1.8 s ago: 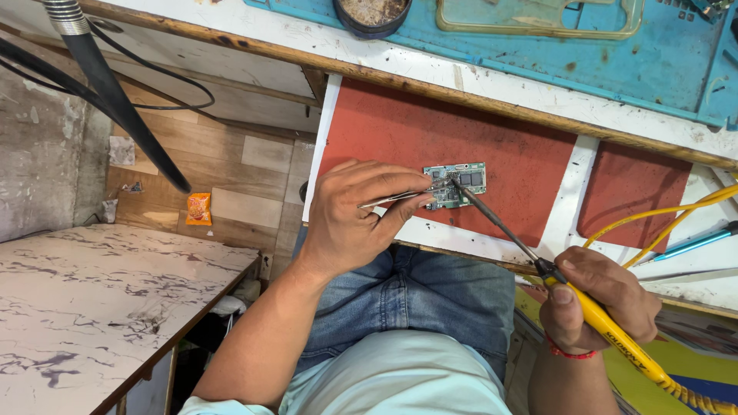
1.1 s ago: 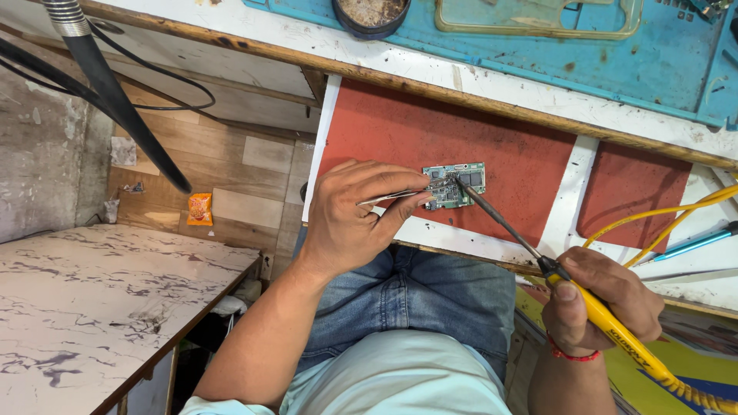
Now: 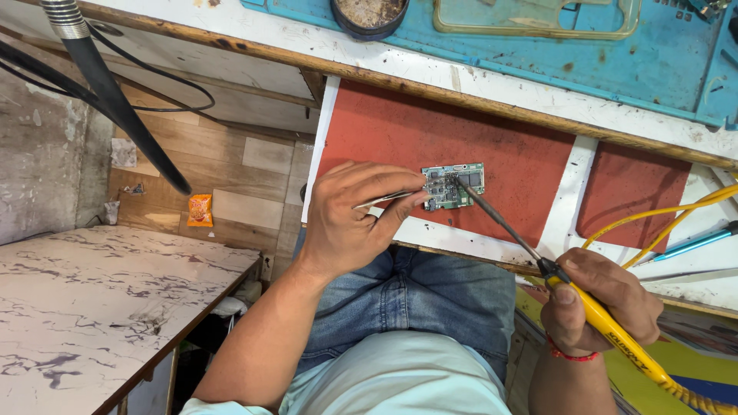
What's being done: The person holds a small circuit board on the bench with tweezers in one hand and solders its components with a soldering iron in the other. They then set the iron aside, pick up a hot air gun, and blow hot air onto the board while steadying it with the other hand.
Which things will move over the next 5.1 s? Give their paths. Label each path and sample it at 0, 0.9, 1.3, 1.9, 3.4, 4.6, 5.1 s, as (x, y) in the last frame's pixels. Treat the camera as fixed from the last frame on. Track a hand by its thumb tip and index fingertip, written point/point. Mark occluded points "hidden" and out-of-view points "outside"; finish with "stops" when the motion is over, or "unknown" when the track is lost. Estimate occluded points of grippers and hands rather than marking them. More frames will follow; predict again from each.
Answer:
yellow soldering iron: (585, 304) (581, 301) (629, 258) (633, 228) (569, 312) stops
right hand: (565, 282)/(571, 265) (566, 279)/(571, 263) (611, 240)/(604, 248) (625, 214)/(613, 229) (556, 297)/(567, 275) (554, 290)/(563, 278) (552, 287)/(558, 275)

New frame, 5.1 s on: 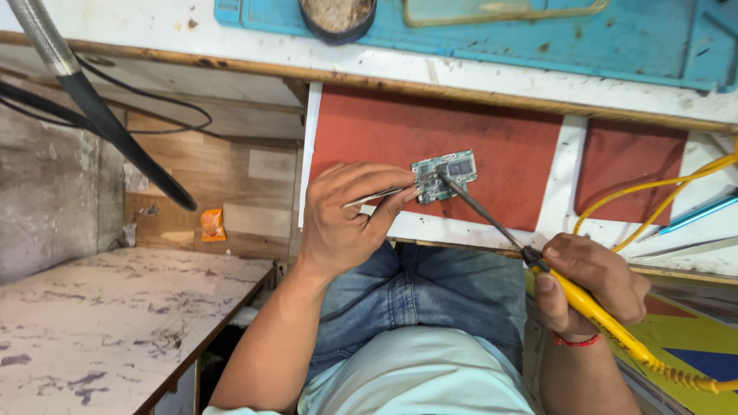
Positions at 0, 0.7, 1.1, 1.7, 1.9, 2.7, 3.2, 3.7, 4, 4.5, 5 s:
yellow soldering iron: (570, 293) (566, 291) (564, 290) (567, 290) (565, 290) (560, 286) stops
right hand: (552, 270)/(559, 257) (547, 267)/(555, 256) (548, 267)/(556, 254) (550, 268)/(556, 254) (546, 267)/(552, 254) (543, 265)/(549, 253) (536, 261)/(545, 249) (542, 260)/(551, 246) (547, 261)/(554, 246) (539, 259)/(548, 246) (540, 261)/(550, 249)

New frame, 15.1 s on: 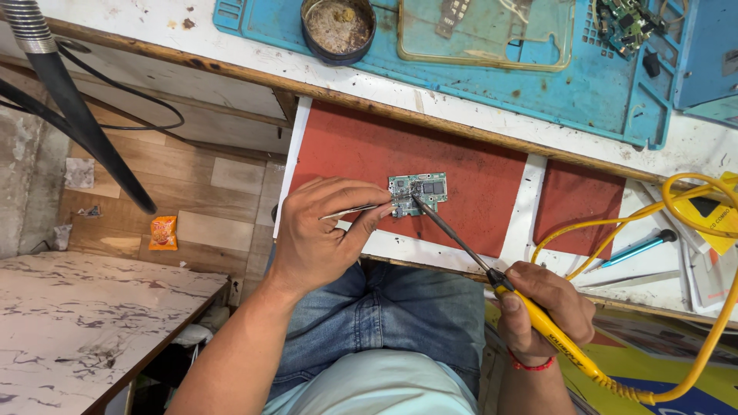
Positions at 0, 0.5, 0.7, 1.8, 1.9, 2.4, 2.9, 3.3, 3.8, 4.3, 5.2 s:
left hand: (387, 209)/(384, 199) (389, 210)/(384, 197) (388, 210)/(384, 198) (389, 207)/(384, 193) (389, 205)/(386, 192) stops

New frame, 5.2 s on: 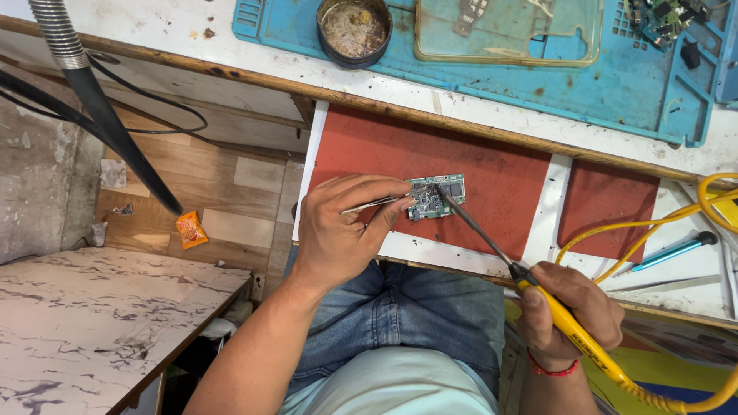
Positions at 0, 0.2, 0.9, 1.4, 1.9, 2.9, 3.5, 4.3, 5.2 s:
metal tweezers: (374, 204) (352, 203) (367, 211) stops
left hand: (408, 203)/(405, 189) (396, 198)/(393, 181) (404, 208)/(401, 197) (404, 209)/(401, 196) (406, 209)/(404, 196) (407, 205)/(403, 194) (405, 207)/(400, 191) (408, 210)/(403, 199) (406, 211)/(399, 200)
right hand: (537, 286)/(547, 272) (550, 290)/(562, 270) (529, 285)/(542, 276) (532, 288)/(545, 275) (540, 294)/(550, 277) (550, 295)/(557, 277) (566, 306)/(551, 267) (537, 286)/(546, 272) (541, 291)/(548, 273)

